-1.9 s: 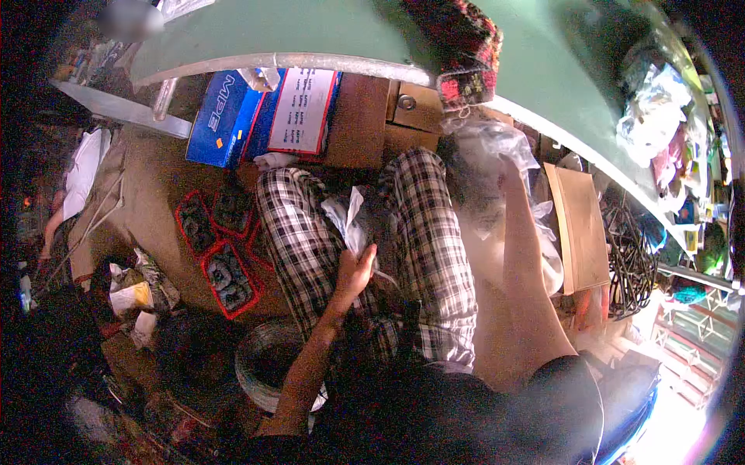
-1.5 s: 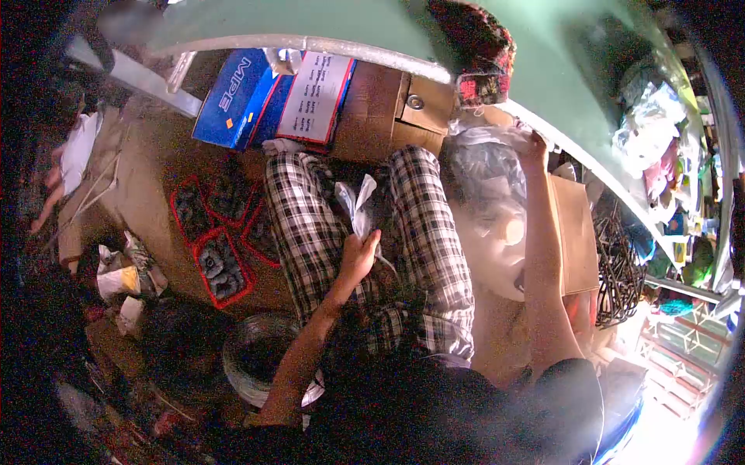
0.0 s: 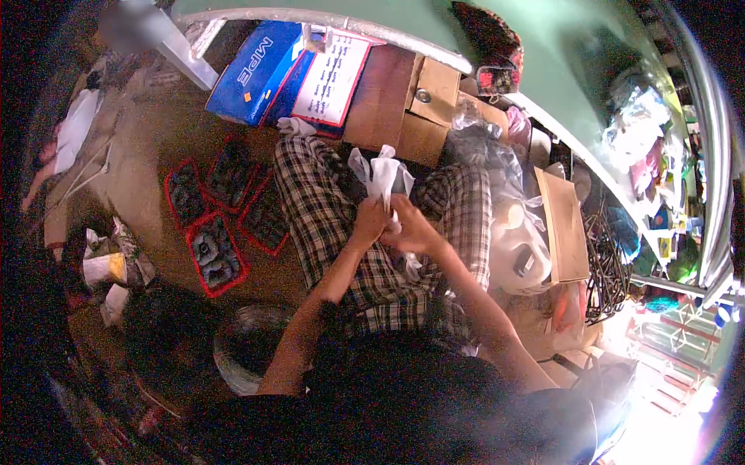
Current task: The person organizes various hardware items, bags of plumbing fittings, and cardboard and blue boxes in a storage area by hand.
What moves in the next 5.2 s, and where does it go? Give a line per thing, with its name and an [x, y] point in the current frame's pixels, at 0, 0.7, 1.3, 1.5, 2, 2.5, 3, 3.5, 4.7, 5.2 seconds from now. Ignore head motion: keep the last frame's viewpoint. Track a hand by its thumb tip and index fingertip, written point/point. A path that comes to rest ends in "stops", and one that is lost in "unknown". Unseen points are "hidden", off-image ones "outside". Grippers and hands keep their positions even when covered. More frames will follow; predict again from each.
bunch of printed plastic bags of fittings: [380, 180] [390, 177] [397, 191] [398, 187] [402, 181] [397, 182] [398, 186] [397, 185] [368, 186] [370, 181]
clear printed plastic bag of fittings: [475, 134] [475, 134] [475, 134] [475, 134] [480, 140] [478, 136] [487, 138] [486, 141] [439, 185] [384, 183]
left hand: [392, 205]/[386, 198] [389, 189]/[385, 208] [398, 212]/[389, 214] [403, 205]/[394, 208] [411, 201]/[404, 208] [406, 205]/[396, 209] [403, 211]/[396, 209] [404, 212]/[394, 208] [370, 195]/[369, 206] [370, 194]/[370, 197]
right hand: [383, 231]/[384, 201] [397, 223]/[388, 204] [400, 239]/[392, 227] [419, 231]/[416, 221] [459, 113]/[464, 115] [484, 130]/[488, 128] [489, 162]/[489, 161] [506, 140]/[501, 140] [448, 178]/[447, 179] [384, 211]/[384, 204]

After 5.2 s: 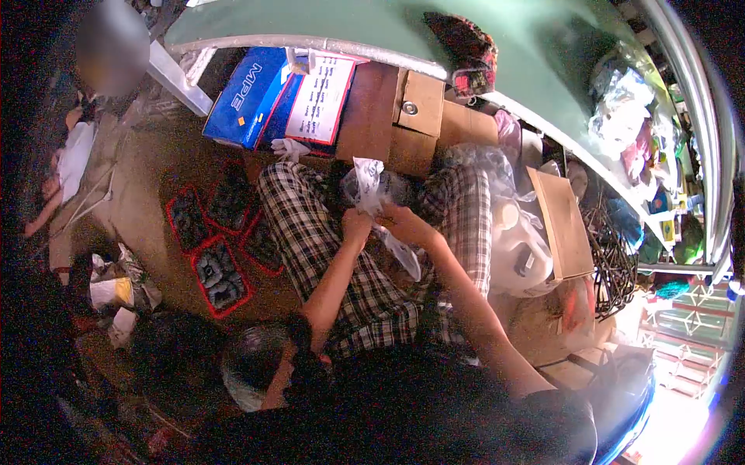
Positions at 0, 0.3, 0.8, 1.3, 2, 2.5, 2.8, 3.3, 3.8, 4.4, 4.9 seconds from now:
bunch of printed plastic bags of fittings: [365, 195] [368, 200] [372, 193] [382, 198] [401, 193] [386, 195] [379, 193] [385, 184] [383, 189] [363, 200] [348, 206]
clear printed plastic bag of fittings: [378, 195] [443, 191] [396, 200] hidden hidden hidden hidden hidden hidden hidden hidden
clear printed plastic bag of fittings: [483, 165] [483, 165] [483, 165] [483, 165] [483, 165] [483, 165] [488, 167] [476, 155] [474, 144] [402, 157] [411, 170]
left hand: [366, 207]/[366, 211] [366, 207]/[367, 216] [360, 206]/[361, 209] [362, 207]/[355, 213] [393, 189]/[385, 189] [390, 197]/[383, 193] [381, 203]/[374, 201] [395, 186]/[385, 180] [389, 187]/[382, 183] [371, 197]/[365, 194] [353, 208]/[336, 208]
right hand: [379, 221]/[379, 215] [446, 192]/[442, 192] [370, 245]/[379, 205] [380, 235]/[378, 223] [406, 220]/[403, 212] [522, 199]/[518, 207] [511, 178]/[506, 182] [503, 115]/[503, 117] [480, 141]/[481, 132] [418, 173]/[416, 159] [429, 184]/[427, 172]

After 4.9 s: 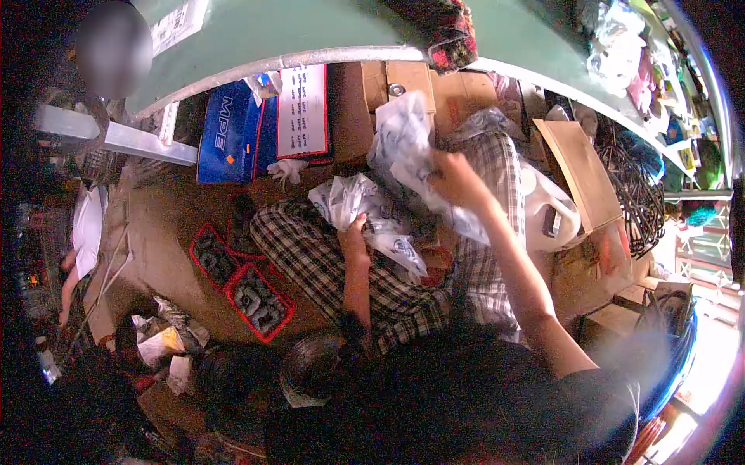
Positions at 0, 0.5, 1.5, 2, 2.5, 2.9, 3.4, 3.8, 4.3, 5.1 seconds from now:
bunch of printed plastic bags of fittings: [359, 212] [376, 200] [377, 192] [400, 185] [405, 186] [407, 184] [391, 178] [512, 158] [607, 56] [600, 17]
clear printed plastic bag of fittings: [413, 157] [445, 178] [415, 176] hidden hidden hidden hidden hidden hidden hidden
left hand: [363, 214]/[348, 215] [392, 213]/[380, 215] [391, 217]/[381, 213] [401, 205]/[394, 204] [399, 202]/[388, 207] [335, 187]/[344, 186] [296, 241]/[287, 224] [415, 226]/[414, 202] [574, 108]/[576, 106] [563, 43]/outside
right hand: [432, 178]/[427, 165] [456, 206]/[455, 189] [411, 215]/[409, 197] [397, 240]/[411, 201] [400, 214]/[400, 206] [412, 198]/[406, 175] [422, 202]/[420, 170] [606, 201]/[607, 182] [668, 60]/[671, 39] outside

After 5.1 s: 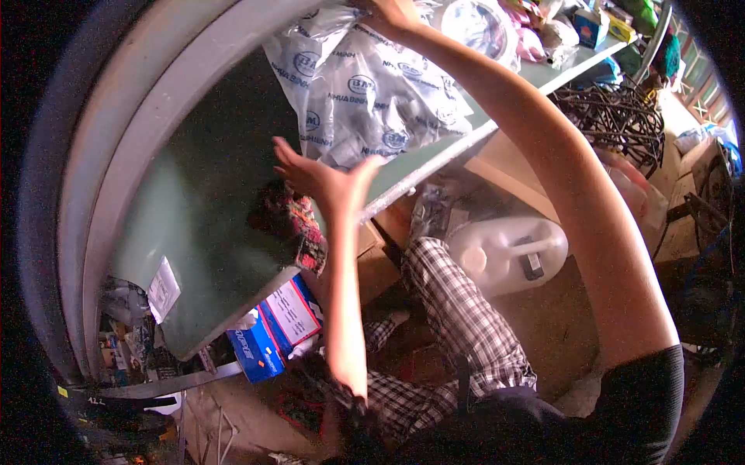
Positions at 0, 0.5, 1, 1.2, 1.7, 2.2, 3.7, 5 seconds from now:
bunch of printed plastic bags of fittings: [367, 87] [380, 88] [383, 71] [390, 82] [393, 118] [399, 80] [519, 66] [365, 66]
clear printed plastic bag of fittings: [433, 212] [433, 212] [433, 212] [433, 212] [440, 216] [449, 201] [532, 275] [351, 334]
left hand: [373, 154]/[280, 143] [398, 168]/[336, 134] [409, 151]/[350, 120] [405, 158]/[342, 123] [403, 146]/[345, 124] [412, 136]/[357, 117] [473, 345]/[471, 327] [306, 352]/[311, 336]
right hand: [357, 22]/outside [436, 150]/[464, 73] [443, 117]/[454, 65] [445, 126]/[464, 80] [471, 204]/[483, 204] [456, 188]/[453, 191] [568, 283]/[564, 280] [410, 156]/[430, 78]

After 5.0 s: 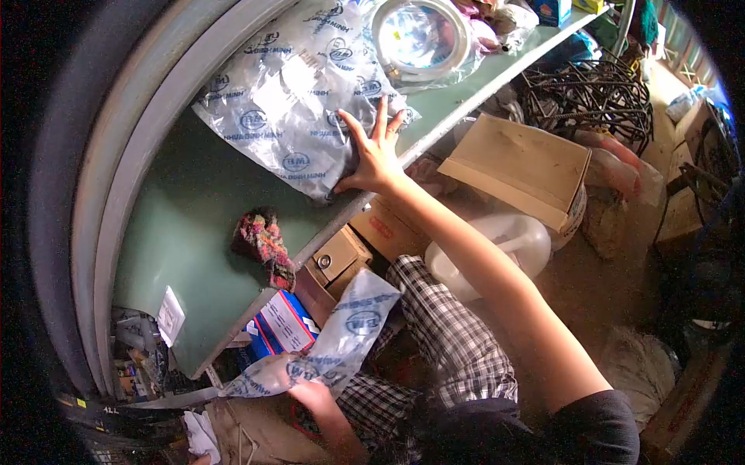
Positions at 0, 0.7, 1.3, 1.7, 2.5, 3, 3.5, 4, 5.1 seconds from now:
clear printed plastic bag of fittings: [326, 346] [331, 316] [319, 321] [297, 306] [301, 118] [301, 93] [305, 106] [310, 90] [311, 111]
round white fixture in plastic wrap: [419, 37] [419, 37] [400, 19] [401, 32] [397, 40] stops
left hand: [274, 364]/[280, 350] [254, 355]/[261, 335] [249, 354]/[260, 337] [238, 334]/[246, 322] [269, 156]/[231, 175] [345, 138]/[286, 129] [366, 168]/[293, 148] [367, 147]/[315, 114] [237, 97]/[205, 87]
right hand: [341, 188]/[342, 113] [367, 140]/[388, 81] [426, 16]/outside [425, 41]/[442, 18] [369, 120]/[404, 87] [366, 132]/[377, 75] [375, 139]/[369, 109] [362, 138]/[368, 93] [334, 91]/[329, 56]

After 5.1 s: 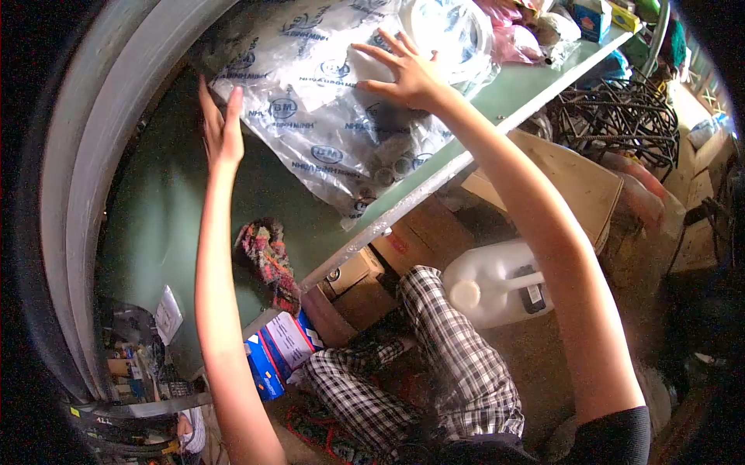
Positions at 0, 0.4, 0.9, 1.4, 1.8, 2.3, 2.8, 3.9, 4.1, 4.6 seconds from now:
clear printed plastic bag of fittings: [332, 110] [343, 108] [350, 106] [353, 108] [346, 93] [372, 153] [372, 153] hidden hidden hidden
left hand: [241, 89]/[205, 75] [294, 87]/[263, 38] [326, 144]/[276, 101] [390, 183]/[372, 127] [380, 183]/[349, 130] [381, 408]/[359, 380] [329, 367]/[301, 361] [325, 367]/[302, 366] [336, 384]/[311, 381] [373, 426]/[349, 407]
right hand: [360, 89]/[357, 47] [323, 55]/[324, 11] [358, 52]/[359, 13] [419, 139]/[417, 89] [411, 164]/[419, 107] [445, 367]/[451, 329] [427, 371]/[416, 338] [425, 365]/[417, 339] stops

